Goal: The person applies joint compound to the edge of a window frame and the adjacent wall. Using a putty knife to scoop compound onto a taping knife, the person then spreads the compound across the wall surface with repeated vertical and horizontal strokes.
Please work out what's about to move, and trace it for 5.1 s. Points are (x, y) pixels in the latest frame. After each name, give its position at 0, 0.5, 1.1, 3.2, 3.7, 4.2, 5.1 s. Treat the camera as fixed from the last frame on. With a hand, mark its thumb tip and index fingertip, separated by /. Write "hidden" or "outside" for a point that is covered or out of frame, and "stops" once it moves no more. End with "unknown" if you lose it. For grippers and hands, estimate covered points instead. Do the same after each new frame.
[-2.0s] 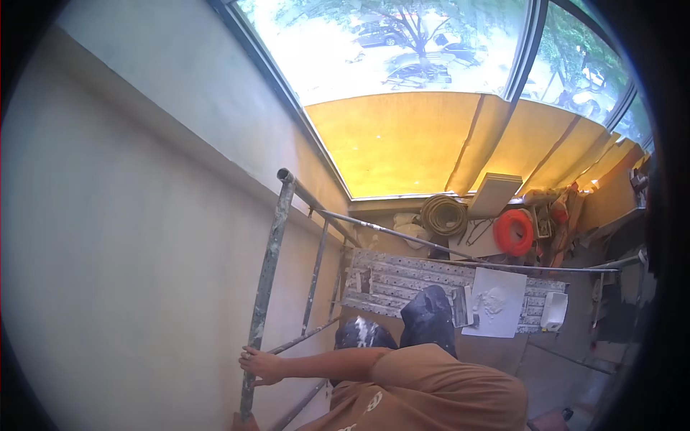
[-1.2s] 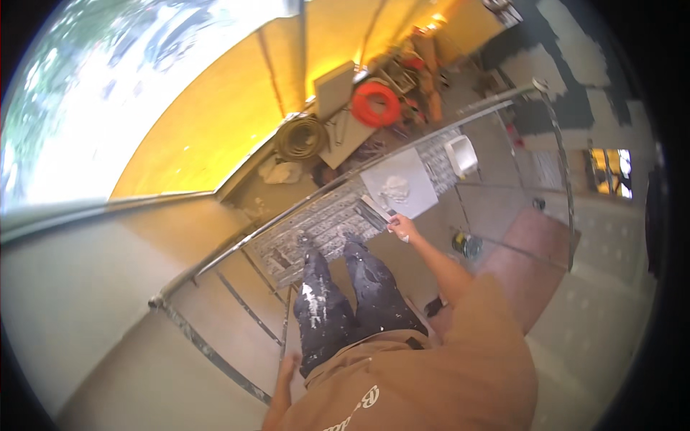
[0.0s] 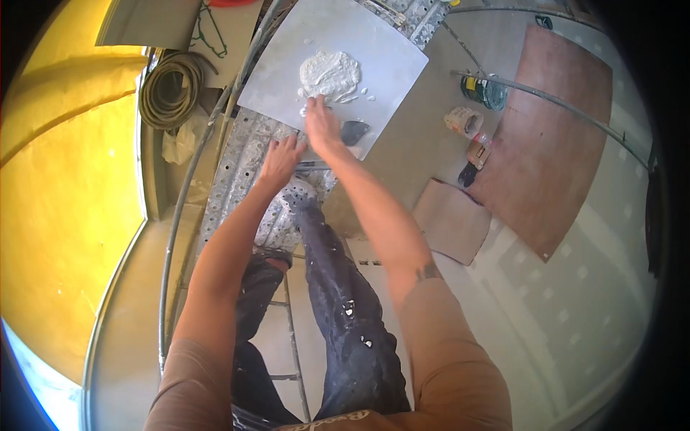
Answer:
wide taping knife with white grip: (308, 167) (251, 186) (216, 156) hidden hidden hidden outside
putty knife with white handle: (342, 129) (363, 149) (353, 112) hidden hidden hidden hidden
left hand: (293, 153)/(300, 142) (229, 219)/(226, 196) (200, 171)/(199, 154) unknown
right hand: (310, 116)/(313, 103) (370, 171)/(374, 153) (355, 129)/(358, 116) unknown

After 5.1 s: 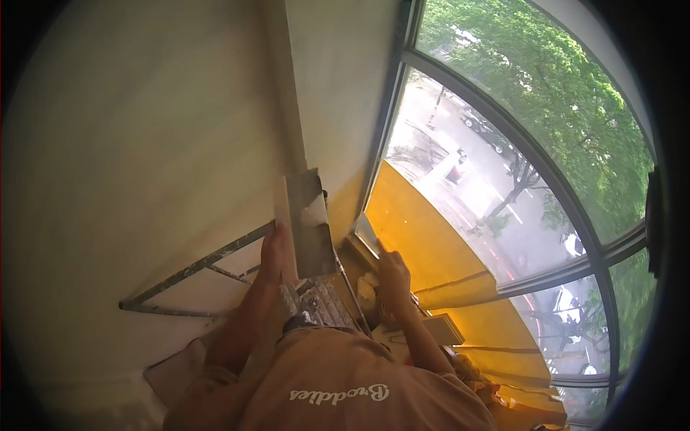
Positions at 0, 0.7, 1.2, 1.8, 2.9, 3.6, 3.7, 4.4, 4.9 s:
wide taping knife with white grip: (305, 227) (289, 212) (312, 232) (317, 229) (316, 234) (326, 273) (344, 263) (324, 206) (320, 205)
putty knife with white handle: (371, 240) (334, 251) (338, 209) (331, 222) (312, 280) (264, 238) (257, 244) (286, 226) (293, 212)
left hand: (282, 222)/(292, 216) (279, 222)/(274, 204) (293, 245)/(289, 227) (295, 221)/(310, 219) (304, 258)/(310, 254) (262, 241)/(269, 245) (250, 242)/(256, 248) (275, 224)/(279, 230) (282, 211)/(289, 216)
right hand: (382, 262)/(378, 241) (350, 267)/(342, 266) (353, 225)/(347, 226) (356, 243)/(348, 221) (343, 255)/(338, 253) (363, 271)/(351, 266) (378, 262)/(367, 259) (328, 224)/(327, 211) (339, 225)/(326, 200)

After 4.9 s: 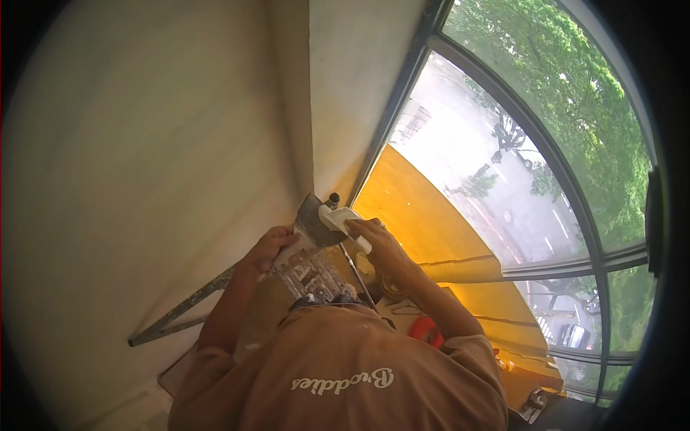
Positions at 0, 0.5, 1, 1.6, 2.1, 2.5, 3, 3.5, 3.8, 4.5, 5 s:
wide taping knife with white grip: (344, 224) (366, 229) (391, 213) (382, 202) (375, 231) (368, 224) (376, 182) (359, 171) (357, 164) (362, 132) (356, 167)
putty knife with white handle: (309, 230) (313, 194) (326, 209) (332, 221) (323, 189) (307, 215) (263, 246) (218, 260) (221, 274) (233, 258) (221, 265)
left hand: (298, 232)/(304, 234) (316, 212)/(313, 200) (307, 218)/(312, 202) (322, 224)/(324, 228) (328, 208)/(324, 195) (295, 224)/(298, 208) (263, 259)/(255, 257) (223, 272)/(217, 271) (225, 288)/(222, 283) (237, 271)/(230, 271) (223, 278)/(220, 274)
right hand: (367, 244)/(352, 219) (396, 228)/(384, 216) (415, 218)/(406, 195) (391, 231)/(391, 209) (395, 236)/(387, 215) (392, 228)/(383, 206) (387, 182)/(385, 174) (367, 168)/(369, 164) (361, 158)/(364, 154) (367, 129)/(375, 127) (363, 164)/(369, 161)

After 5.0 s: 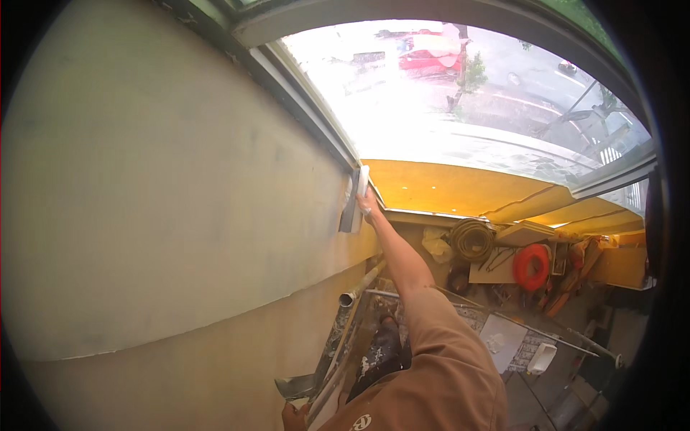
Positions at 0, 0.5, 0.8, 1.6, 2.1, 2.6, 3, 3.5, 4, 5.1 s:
wide taping knife with white grip: (354, 199) (346, 195) (339, 187) (292, 145) (225, 82) (88, 1) outside (188, 27) (375, 191) (340, 182)
putty knife with white handle: (298, 394) (302, 394) (306, 384) (298, 361) (286, 355) (272, 358) (262, 357) (294, 357) (277, 367) (296, 381)
left hand: (306, 403)/(301, 402) (312, 402)/(307, 402) (314, 394)/(310, 393) (307, 372)/(303, 371) (295, 367)/(292, 364) (280, 371)/(278, 366) (266, 374)/(267, 365) (298, 372)/(298, 363) (283, 379)/(284, 371) (299, 394)/(300, 387)
right hand: (358, 191)/(362, 180) (347, 187)/(348, 178) (336, 177)/(339, 166) (281, 123)/(288, 119) (203, 50)/(224, 64) unknown

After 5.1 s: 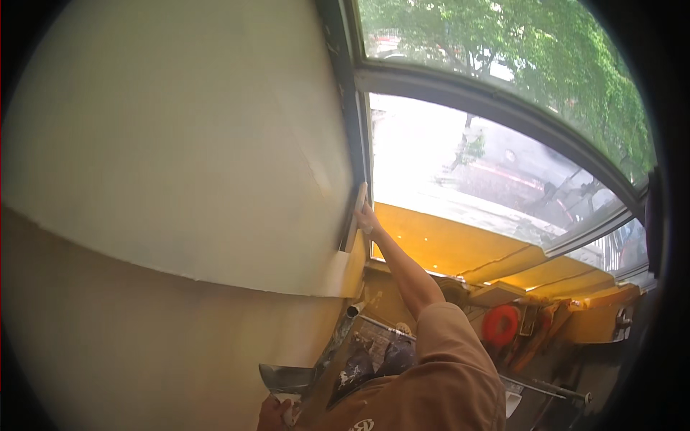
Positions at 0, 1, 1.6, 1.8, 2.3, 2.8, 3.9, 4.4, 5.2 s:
wide taping knife with white grip: (353, 218) (337, 77) outside outside (374, 340) (386, 236) (332, 271) (352, 197) (354, 189)
putty knife with white handle: (287, 387) (282, 349) (274, 345) (282, 339) (315, 321) (304, 338) (325, 314) (311, 326) (305, 332)
left hand: (288, 400)/(289, 394) (284, 361)/(285, 354) (274, 358)/(276, 350) (280, 350)/(287, 342) (311, 335)/(320, 326) (302, 347)/(309, 332) (320, 325)/(326, 319) (307, 336)/(311, 329) (301, 346)/(306, 338)
right hand: (352, 207)/(353, 202) (336, 37)/(334, 53) unknown

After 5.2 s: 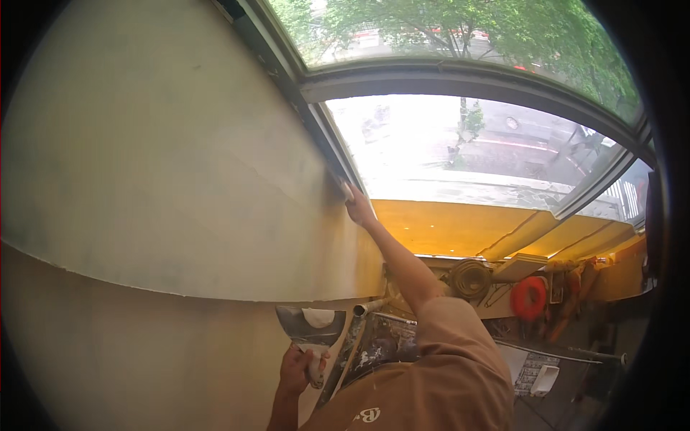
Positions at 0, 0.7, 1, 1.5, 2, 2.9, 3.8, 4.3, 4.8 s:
wide taping knife with white grip: (345, 190) (344, 220) (327, 155) (332, 273) (429, 240) (398, 301) (269, 20) outside (119, 100)
putty knife with white handle: (312, 334) (305, 340) (308, 342) (302, 346) (332, 315) (319, 293) (319, 335) (300, 334) (294, 335)
left hand: (309, 347)/(314, 339) (302, 352)/(308, 344) (304, 355)/(309, 347) (299, 358)/(304, 350) (319, 328)/(326, 326) (335, 312)/(326, 296) (326, 348)/(318, 346) (307, 351)/(300, 346) (299, 356)/(297, 347)
right hand: (351, 201)/(344, 178) (350, 234)/(339, 206) (333, 171)/(325, 141) (341, 282)/(332, 263) (441, 273)/(438, 248) (425, 291)/(409, 269) outside outside (117, 114)/(129, 49)

